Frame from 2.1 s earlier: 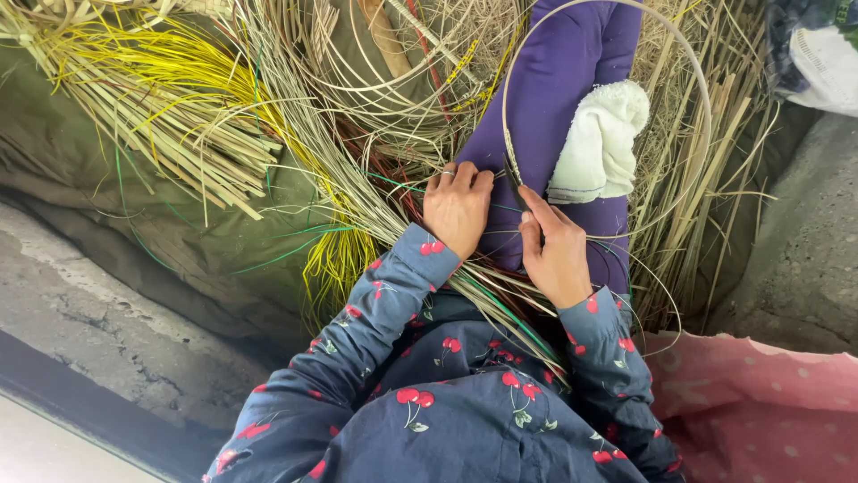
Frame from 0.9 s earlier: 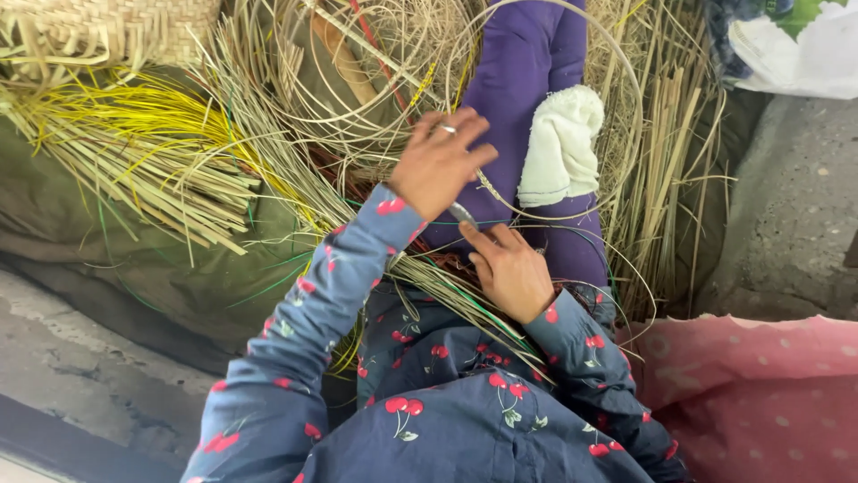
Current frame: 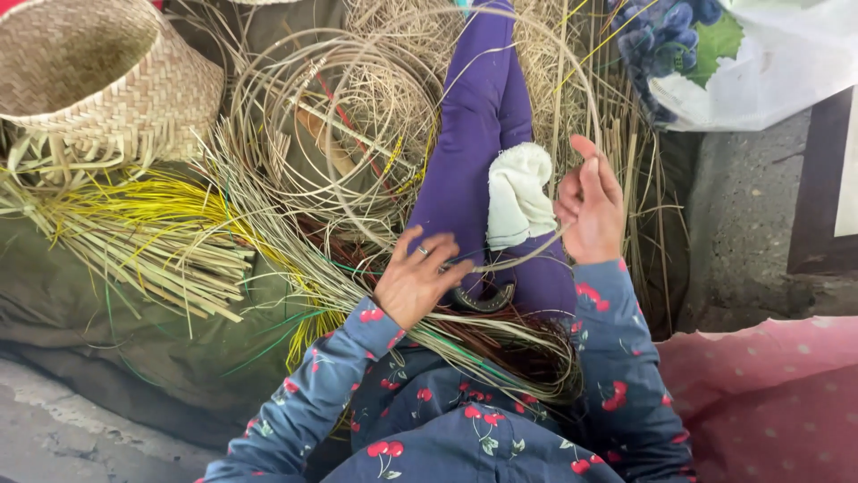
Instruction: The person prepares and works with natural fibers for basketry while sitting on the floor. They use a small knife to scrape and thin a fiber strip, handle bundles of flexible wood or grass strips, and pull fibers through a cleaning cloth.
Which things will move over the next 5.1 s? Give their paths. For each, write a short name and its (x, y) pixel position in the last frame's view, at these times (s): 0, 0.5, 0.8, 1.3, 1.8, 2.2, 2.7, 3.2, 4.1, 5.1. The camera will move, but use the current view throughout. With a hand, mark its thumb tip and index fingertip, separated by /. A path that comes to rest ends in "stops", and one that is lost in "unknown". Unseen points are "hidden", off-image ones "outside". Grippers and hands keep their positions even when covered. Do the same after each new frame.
thin cane hoop: (463, 140) (449, 198) (449, 210) (456, 173) (480, 81) (487, 69) (498, 78) (497, 86) (401, 67) (319, 119)
left hand: (463, 279)/(468, 263) (381, 97)/(393, 61) (504, 117)/(466, 109) (520, 47)/(468, 53) (366, 4)/outside (347, 58)/(348, 15) (372, 68)/(379, 28) (370, 57)/(376, 19) (273, 102)/(263, 74) (314, 183)/(285, 169)
right hand: (594, 162)/(572, 137) (562, 129)/(541, 114) (521, 119)/(537, 136) (558, 76)/(585, 135) (673, 28)/(663, 12) (644, 82)/(642, 50) (649, 94)/(641, 73) (654, 84)/(649, 61) (582, 85)/(580, 72) (590, 238)/(594, 233)

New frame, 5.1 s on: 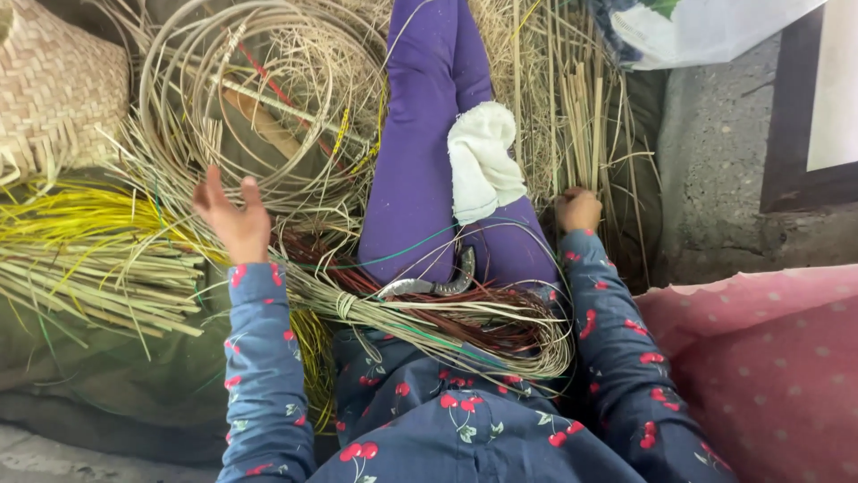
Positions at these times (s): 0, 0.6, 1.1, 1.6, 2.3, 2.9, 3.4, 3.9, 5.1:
white cleaning cloth: (484, 161) (484, 161) (484, 161) (484, 161) (490, 161) (422, 106) (383, 134) (408, 105) (422, 84)
long flat cane strip: (585, 141) (573, 157) (489, 213) (376, 164) (406, 103) (416, 88) (403, 94) (434, 94) (391, 117)
left hand: (250, 180)/(212, 167) (291, 189)/(272, 169) (488, 248)/(519, 231) (329, 242)/(350, 226) (322, 282)/(352, 295) (353, 184)/(352, 169) (338, 212)/(343, 216) (362, 266)/(356, 277) (357, 168)/(358, 166)
right hand: (561, 198)/(565, 193) (577, 209)/(574, 228) (464, 317)/(435, 364) (431, 195)/(428, 185) (490, 152)/(497, 137) (441, 54)/(400, 41) (380, 93)/(362, 92) (421, 77)/(409, 73) (441, 55)/(437, 55)

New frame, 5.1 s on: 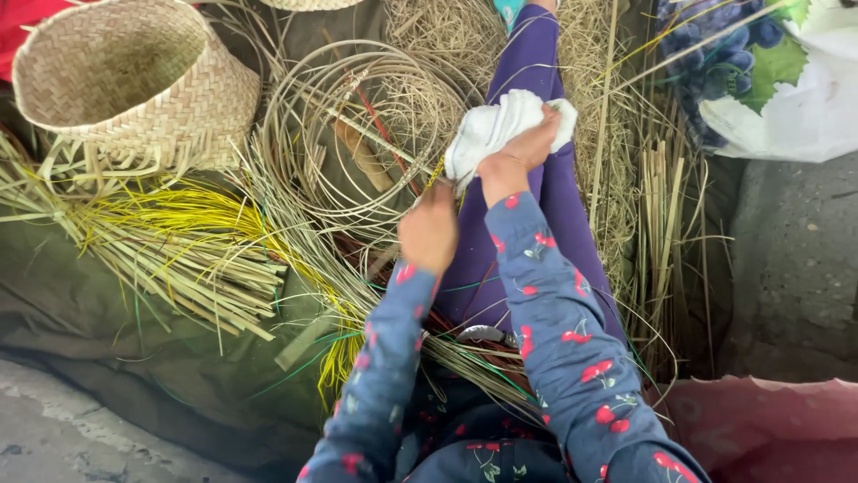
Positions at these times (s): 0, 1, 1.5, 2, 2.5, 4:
white cleaning cloth: (504, 131) (524, 114) (601, 115) (604, 137) (686, 179) (512, 220)
long flat cane strip: (483, 158) (429, 208) (484, 259) (484, 230) (474, 329) (529, 183)
left hand: (443, 200)/(443, 199) (476, 167)/(473, 170) (476, 269)/(475, 276) (540, 190)/(541, 190) (540, 298)/(526, 296) (536, 132)/(563, 125)
right hand: (547, 110)/(538, 109) (569, 96)/(549, 102) (659, 114)/(635, 118) (658, 133)/(628, 140) (745, 186)/(726, 167) (532, 186)/(507, 161)

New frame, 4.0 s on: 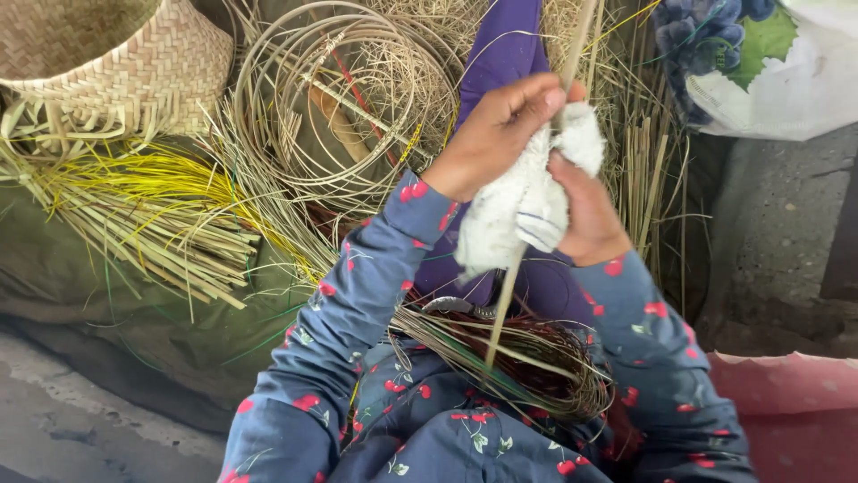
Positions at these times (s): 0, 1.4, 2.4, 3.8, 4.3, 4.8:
white cleaning cloth: (526, 195) (471, 134) (582, 159) (578, 188) (715, 233) (522, 299)
long flat cane strip: (547, 154) (436, 201) (453, 272) (357, 308) (376, 339) (392, 263)
left hand: (560, 98)/(588, 91) (409, 250)/(412, 244) (451, 277)/(455, 274) (527, 224)/(527, 224) (491, 289)/(493, 281) (563, 193)/(553, 180)
right hand: (549, 158)/(523, 132) (529, 89)/(510, 83) (640, 170)/(611, 150) (658, 210)/(633, 191) (788, 262)/(743, 227) (529, 246)/(525, 228)

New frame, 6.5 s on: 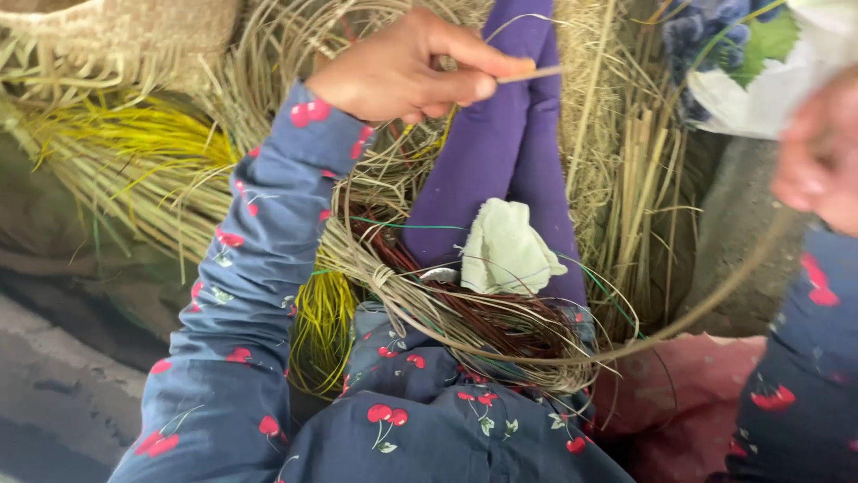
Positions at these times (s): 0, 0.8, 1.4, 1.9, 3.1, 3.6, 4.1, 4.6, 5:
small knife with curved dark handle: (442, 275) (442, 275) (442, 275) (442, 275) (442, 275) (442, 275) (442, 275) (445, 271) (501, 207)
long flat cane strip: (576, 360) (620, 357) (598, 352) (544, 281) (544, 293) (505, 222) (526, 199) (540, 191) (596, 194)
left hand: (495, 88)/(529, 64) (608, 152)/(661, 111) (598, 109)/(590, 116) outside/(481, 10) (394, 73)/(400, 51) (225, 141)/(219, 130) (336, 162)/(333, 160) (442, 171)/(431, 152) (475, 161)/(466, 146)
right hand: (832, 90)/(787, 126) (682, 177)/(650, 145) (664, 142)/(630, 121) (710, 79)/(704, 70) (625, 197)/(614, 194) (703, 185)/(708, 184) (542, 244)/(521, 236) (468, 270)/(464, 268) (505, 184)/(480, 172)

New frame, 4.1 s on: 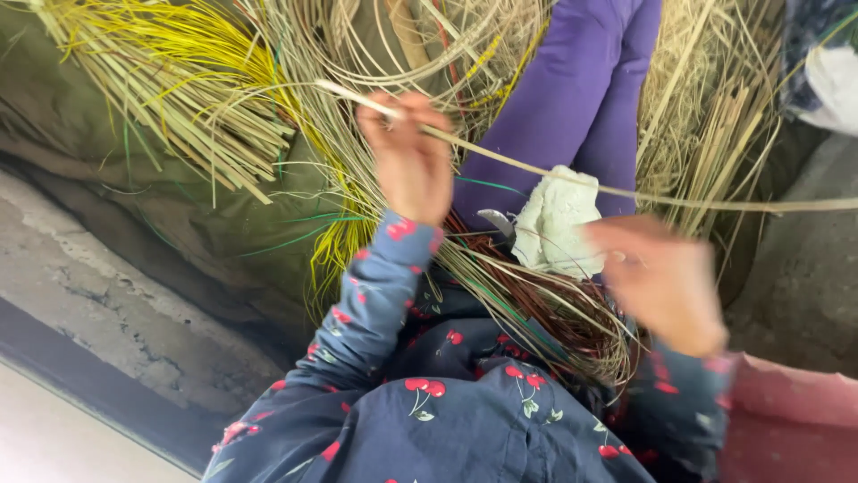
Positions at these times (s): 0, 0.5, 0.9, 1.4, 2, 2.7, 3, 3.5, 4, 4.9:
small knife with curved dark handle: (497, 221) (498, 258) (621, 215) (589, 109) (627, 82) (654, 86) (655, 91) (654, 49) (644, 74) (641, 84)
long flat cane strip: (603, 189) (639, 189) (698, 200) (688, 212) (693, 218) (680, 258) (672, 263) (675, 217) (677, 210) (683, 199)
left hand: (387, 111)/(385, 108) (518, 143)/(509, 118) (553, 134)/(544, 114) (570, 154)/(551, 150) (539, 141)/(543, 159) (551, 140)/(583, 148) (549, 133)/(554, 162) (550, 107)/(583, 104) (557, 122)/(568, 106) (546, 119)/(565, 118)
right hand: (610, 243)/(588, 230) (522, 261)/(519, 258) (626, 186)/(593, 164) (546, 140)/(487, 109) (548, 123)/(497, 88) (625, 118)/(535, 95) (609, 130)/(536, 86) (592, 73)/(524, 12) (593, 104)/(519, 81) (591, 111)/(518, 82)

